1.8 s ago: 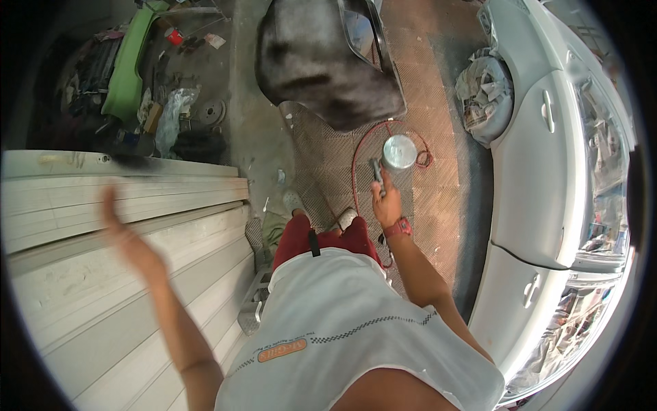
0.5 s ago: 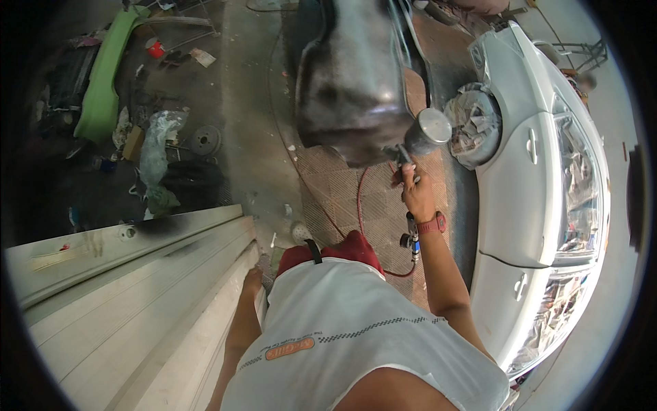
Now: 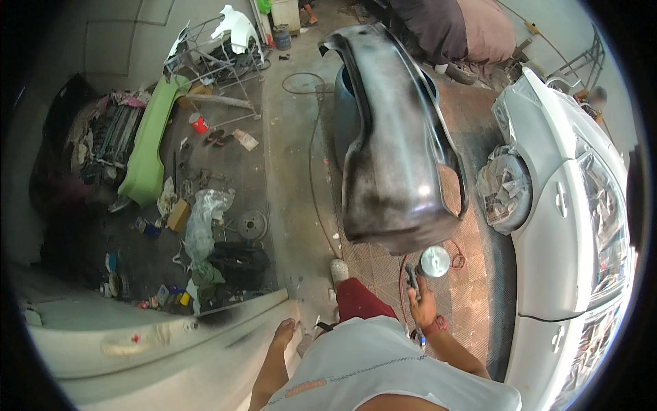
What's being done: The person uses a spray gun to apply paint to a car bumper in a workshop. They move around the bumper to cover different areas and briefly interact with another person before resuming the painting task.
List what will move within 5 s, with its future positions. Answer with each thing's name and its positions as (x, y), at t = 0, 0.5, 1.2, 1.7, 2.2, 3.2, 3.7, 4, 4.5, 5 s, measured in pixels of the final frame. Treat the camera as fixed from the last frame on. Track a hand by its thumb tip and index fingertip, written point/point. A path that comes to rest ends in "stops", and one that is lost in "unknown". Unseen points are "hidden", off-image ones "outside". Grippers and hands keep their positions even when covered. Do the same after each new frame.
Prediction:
metal paint spray gun: (428, 267) (423, 257) (370, 184) (350, 137) (349, 109) (329, 43) (339, 34) (339, 28) (340, 18) (347, 11)
left hand: (293, 319)/(292, 320) (277, 251)/(272, 252) (250, 194)/(250, 199) (238, 147)/(237, 153) (251, 106)/(249, 113) (272, 50)/(271, 57) (275, 42)/(273, 47) (290, 25)/(288, 29) (289, 25)/(287, 29) (289, 17)/(288, 21)
right hand: (408, 289)/(418, 275) (397, 274)/(406, 265) (338, 187)/(356, 193) (328, 135)/(342, 146) (329, 106)/(341, 117) (320, 44)/(328, 51) (331, 32)/(338, 38) (335, 27)/(340, 33) (334, 19)/(340, 23) (339, 12)/(344, 16)

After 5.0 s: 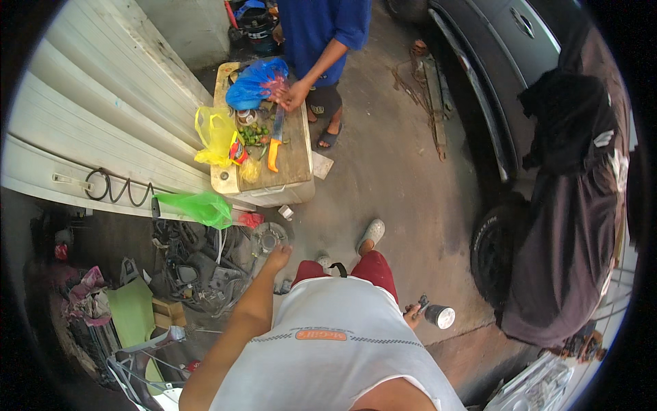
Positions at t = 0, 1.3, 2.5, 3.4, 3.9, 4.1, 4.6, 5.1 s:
metal paint spray gun: (434, 313) (456, 155) (450, 130) (442, 121) (448, 125) (447, 124) (441, 120) (432, 101)
left hand: (290, 248)/(287, 246) (274, 99)/(266, 84) (222, 51)/(226, 54) (266, 63)/(246, 58) (259, 49)/(235, 51) (247, 62)/(226, 57) (233, 63)/(230, 64) (345, 121)/(340, 123)
right hand: (417, 304)/(423, 303) (437, 158)/(445, 161) (428, 135)/(436, 137) (416, 125)/(424, 125) (417, 126)/(426, 125) (416, 124)/(426, 123) (417, 123)/(426, 120) (421, 113)/(427, 107)

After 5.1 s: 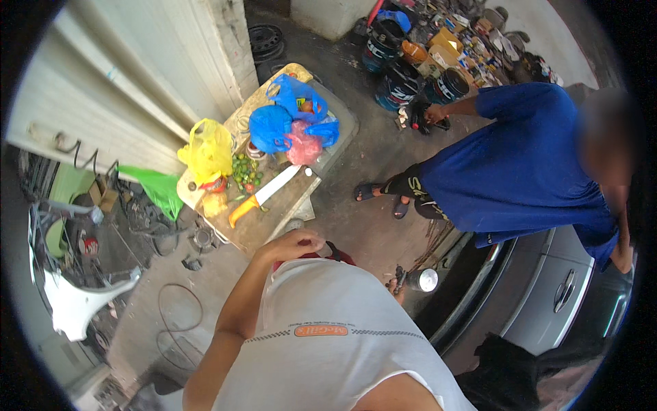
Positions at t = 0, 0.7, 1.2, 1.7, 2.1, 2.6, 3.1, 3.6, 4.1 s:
metal paint spray gun: (416, 279) (398, 280) (332, 271) (199, 270) (148, 267) (122, 266) (127, 284) (116, 321) (109, 340)
left hand: (316, 251)/(317, 240) (287, 345)/(281, 343) (261, 351)/(262, 349) (237, 376)/(242, 375) (245, 357)/(255, 356) (234, 353)/(243, 351) (226, 352)/(235, 349) (217, 378)/(223, 375) (214, 376)/(220, 373)
right hand: (396, 280)/(409, 277) (404, 270)/(416, 257) (303, 281)/(306, 259) (212, 292)/(203, 273) (161, 291)/(150, 279) (143, 289)/(133, 282) (144, 302)/(134, 296) (132, 329)/(123, 322) (123, 348)/(114, 345)

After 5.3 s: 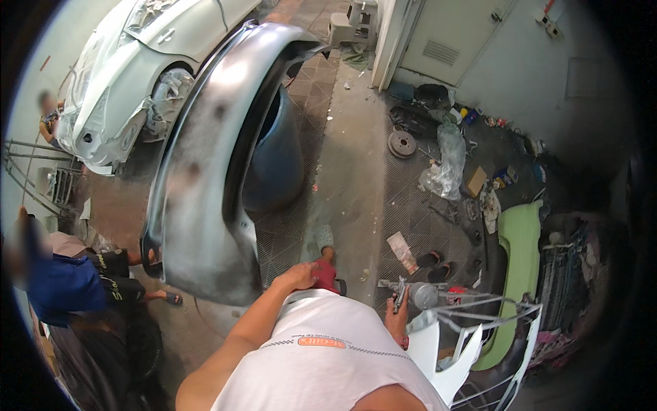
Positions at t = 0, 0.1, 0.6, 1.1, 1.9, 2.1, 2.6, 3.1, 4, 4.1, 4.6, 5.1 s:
metal paint spray gun: (416, 295) (428, 272) (457, 186) (469, 100) (386, 5) outside outside outside outside outside outside outside
left hand: (315, 279)/(318, 268) (321, 247)/(322, 235) (313, 195)/(310, 193) (335, 201)/(326, 207) (337, 126)/(332, 134) (347, 69)/(344, 75) (340, 11)/(340, 9) (338, 8)/(335, 5) (327, 2)/(325, 2) (326, 2)/(323, 3) (333, 7)/(324, 11) (376, 70)/(379, 83)
right hand: (390, 302)/(408, 286) (401, 279)/(417, 265) (432, 197)/(446, 179) (453, 106)/(460, 100) (385, 8)/(379, 14) outside/(360, 2) outside outside outside outside outside/(298, 0) outside/(300, 4)

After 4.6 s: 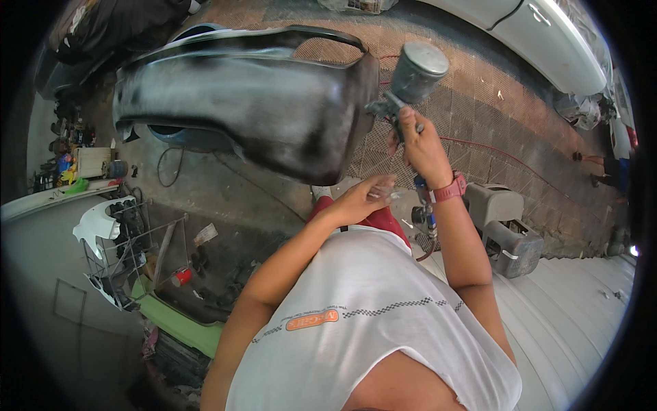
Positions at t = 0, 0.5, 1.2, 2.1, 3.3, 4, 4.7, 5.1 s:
metal paint spray gun: (406, 90) (415, 96) (430, 56) (374, 20) (326, 18) (387, 57) (441, 74) (429, 52)
left hand: (387, 201)/(390, 181) (285, 246)/(279, 246) (278, 257)/(271, 254) (282, 260)/(276, 255) (278, 251)/(273, 248) (267, 213)/(266, 212) (271, 251)/(265, 248) (294, 247)/(284, 242)
right hand: (399, 107)/(388, 117) (420, 110)/(399, 125) (425, 59)/(408, 73) outside/(366, 25) (321, 20)/(318, 53) (383, 66)/(376, 92) (433, 78)/(421, 91) (433, 56)/(417, 74)

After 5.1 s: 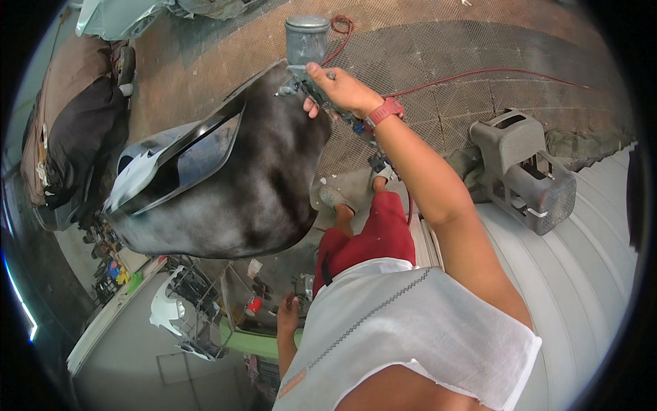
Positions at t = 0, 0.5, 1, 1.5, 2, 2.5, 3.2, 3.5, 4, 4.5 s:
metal paint spray gun: (305, 58) (327, 50) (321, 81) (336, 82) (338, 94) (345, 142) (341, 160) (352, 132) (359, 145) (354, 152)
left hand: (297, 298)/(291, 292) (312, 309)/(305, 302) (307, 301)/(299, 293) (308, 304)/(300, 296) (308, 304)/(299, 296) (307, 302)/(299, 293) (310, 303)/(302, 294) (311, 306)/(303, 297) (306, 306)/(298, 298) (303, 305)/(294, 295)
right hand: (309, 65)/(310, 94) (318, 57)/(327, 78) (326, 101)/(322, 115) (334, 96)/(336, 112) (337, 117)/(338, 113) (353, 172)/(345, 161) (353, 186)/(343, 176) (353, 156)/(352, 152) (360, 171)/(358, 159) (356, 172)/(355, 168)

